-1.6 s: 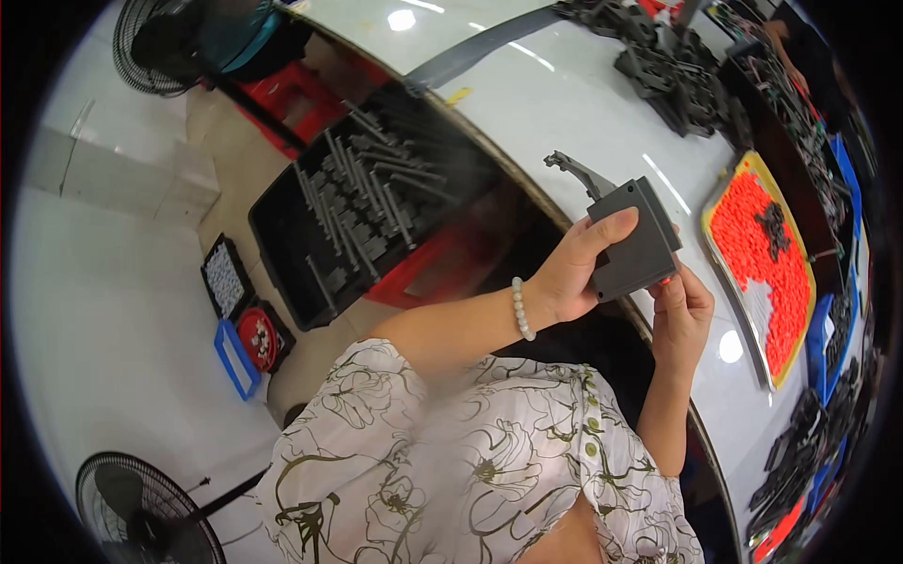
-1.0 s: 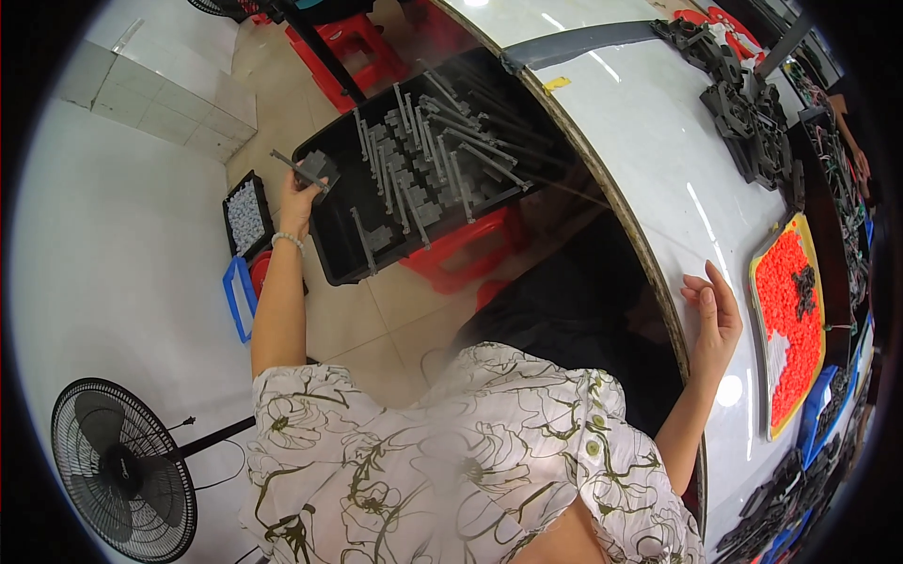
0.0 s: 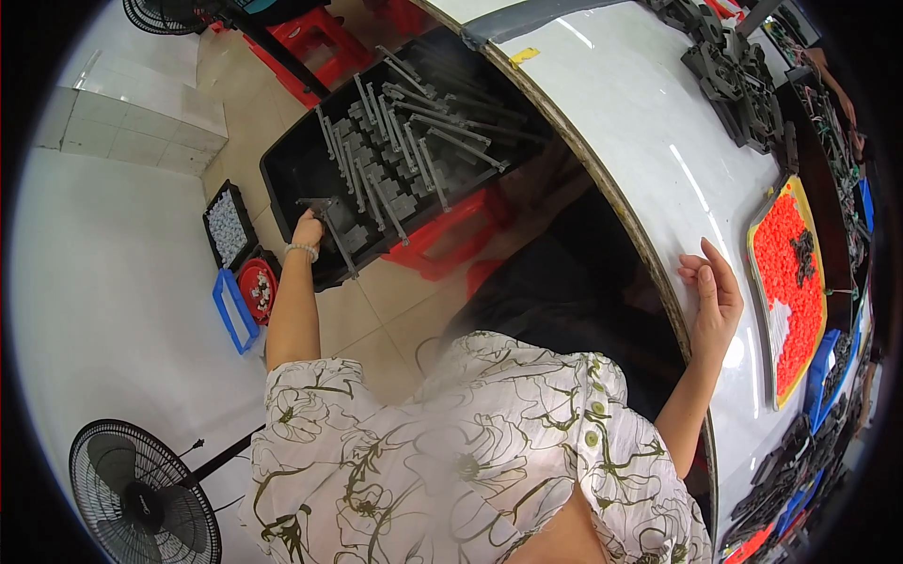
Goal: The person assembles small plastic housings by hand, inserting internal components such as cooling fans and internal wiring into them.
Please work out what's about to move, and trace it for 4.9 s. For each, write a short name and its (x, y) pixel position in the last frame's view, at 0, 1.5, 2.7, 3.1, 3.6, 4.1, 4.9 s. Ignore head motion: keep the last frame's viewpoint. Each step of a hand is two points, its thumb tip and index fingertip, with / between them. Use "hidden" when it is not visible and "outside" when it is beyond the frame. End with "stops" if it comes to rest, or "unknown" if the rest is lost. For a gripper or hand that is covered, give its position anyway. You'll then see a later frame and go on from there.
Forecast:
assembled gray housing with rail and cover: (330, 213) (332, 209) (348, 221) hidden hidden hidden hidden
open gray housing with round hole: hidden hidden hidden hidden (727, 83) (716, 199) (711, 243)
left hand: (319, 228)/(327, 208) (323, 200)/(329, 203) (329, 201)/(352, 206) (452, 124)/(445, 92) (713, 98)/(734, 93) (677, 206)/(701, 205) (688, 271)/(723, 221)
right hand: (703, 267)/(702, 243) (702, 269)/(699, 248) (691, 285)/(690, 262) (684, 313)/(690, 290) (735, 373)/(744, 358) (845, 262)/(851, 258) unknown

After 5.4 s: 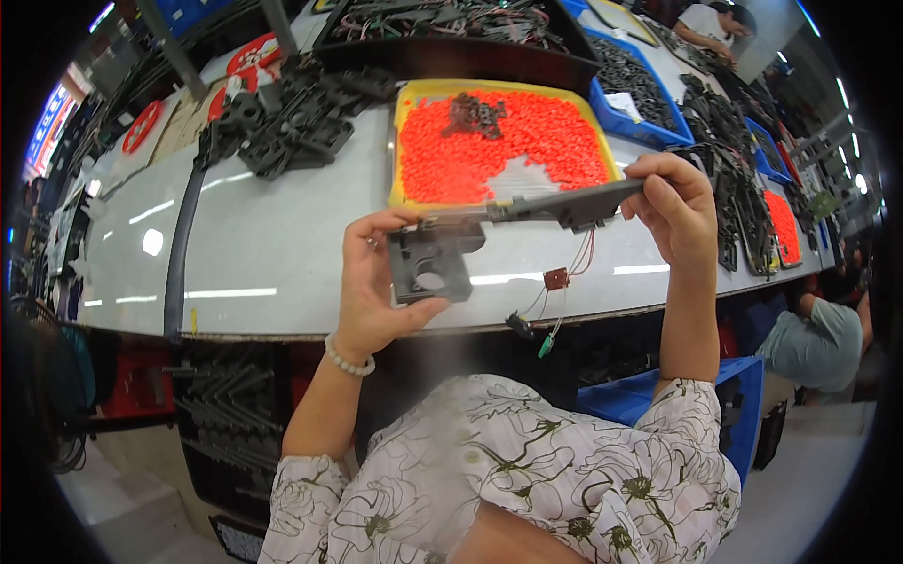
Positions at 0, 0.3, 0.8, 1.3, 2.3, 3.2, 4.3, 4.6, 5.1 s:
open gray housing with round hole: (430, 262) (418, 288) (386, 283) (403, 278) (453, 292) (444, 278) (417, 293) stops
long gray rail with wires and circuit board: (567, 206) (546, 290) (527, 259) (497, 250) (437, 256) (463, 262) (405, 257) (385, 254) (384, 252)
left hand: (446, 302)/(395, 214) (434, 333)/(386, 226) (323, 245)/(403, 267) (444, 303)/(411, 233) (495, 312)/(477, 287) (488, 295)/(458, 240) (454, 293)/(445, 252) (424, 292)/(428, 236) (410, 291)/(424, 241)
right hand: (651, 180)/(628, 168) (593, 257)/(590, 243) (545, 253)/(533, 207) (504, 246)/(474, 201) (443, 273)/(438, 243) (479, 272)/(468, 239) (496, 363)/(471, 351) (646, 355)/(650, 345) (498, 136)/(495, 125)

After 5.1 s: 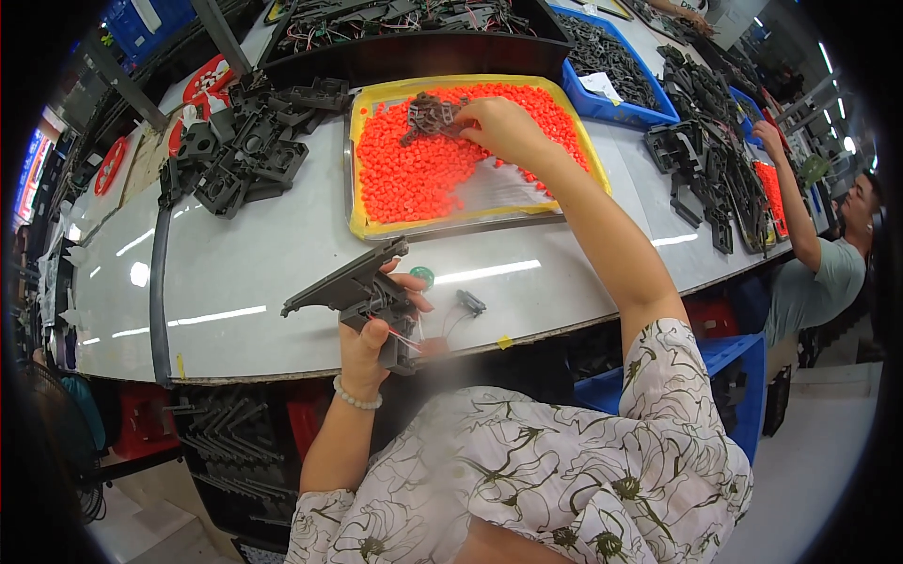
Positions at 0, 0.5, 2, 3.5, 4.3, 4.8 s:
small gray button holder: (453, 127) (485, 173) (482, 175) (482, 175) (484, 175) (485, 166)
right hand: (464, 132)/(460, 120) (505, 173)/(497, 165) (512, 171)/(506, 165) (486, 173)/(478, 168) (498, 180)/(490, 174) (500, 174)/(493, 163)

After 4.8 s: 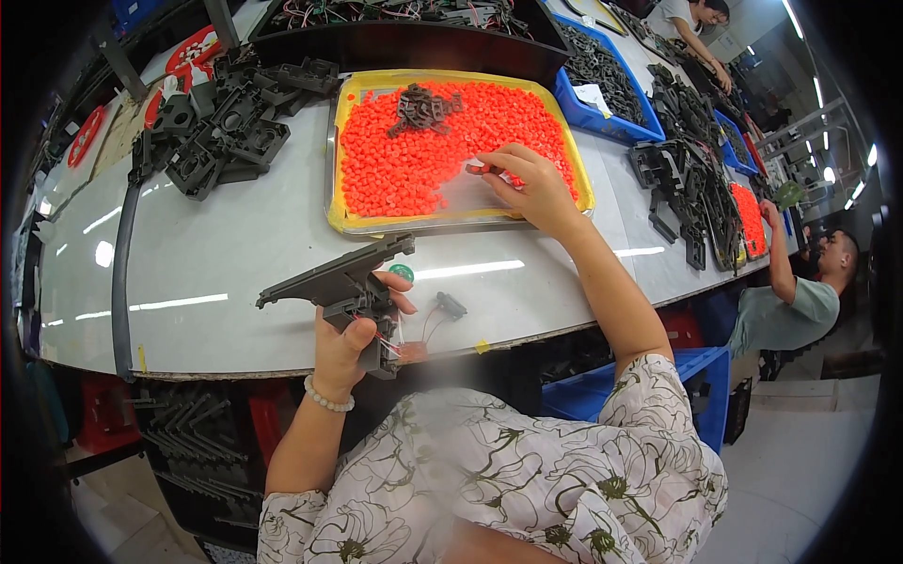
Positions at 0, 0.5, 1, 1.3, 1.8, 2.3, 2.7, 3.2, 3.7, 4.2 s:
open gray housing with round hole: (367, 316) (360, 318) (357, 323) (363, 317) (370, 312) (361, 313) (367, 315) (350, 311) (367, 329) (340, 326)
long gray rail with wires and circuit board: (336, 278) (307, 289) (326, 340) (345, 335) (360, 325) (349, 326) (353, 335) (275, 295) (288, 277) (275, 294)
small gray button holder: (476, 168) (440, 275) (401, 315) (402, 311) hidden hidden hidden (397, 306) (416, 340) (389, 329)
small orange button: (473, 164) (443, 275) (405, 315) (403, 310) hidden hidden hidden (392, 307) (410, 339) (382, 329)
small orange button: hidden hidden hidden hidden hidden hidden hidden (403, 304) (422, 341) (393, 328)
left hand: (367, 325)/(381, 258) (348, 348)/(367, 242) (373, 397)/(363, 248) (380, 395)/(369, 248) (394, 386)/(375, 249) (382, 384)/(361, 252) (387, 386)/(368, 249) (348, 374)/(345, 224) (316, 374)/(387, 241) (326, 379)/(348, 246)
right hand: (489, 177)/(483, 165) (464, 282)/(457, 273) (443, 331)/(419, 316) (438, 347)/(440, 322) (435, 342)/(424, 324) (422, 332)/(406, 317) (418, 332)/(416, 312) (423, 366)/(396, 316) (411, 404)/(370, 391) (402, 387)/(398, 345)

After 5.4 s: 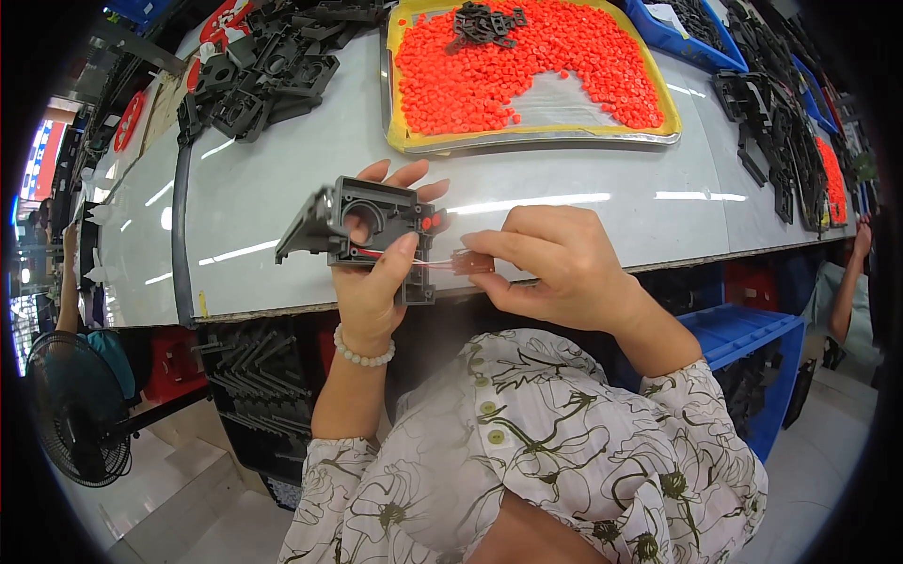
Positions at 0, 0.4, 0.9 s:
long gray rail with wires and circuit board: (313, 227) (336, 266) (347, 258)
right hand: (482, 270)/(476, 247) (470, 229)/(478, 212) (477, 233)/(483, 223)

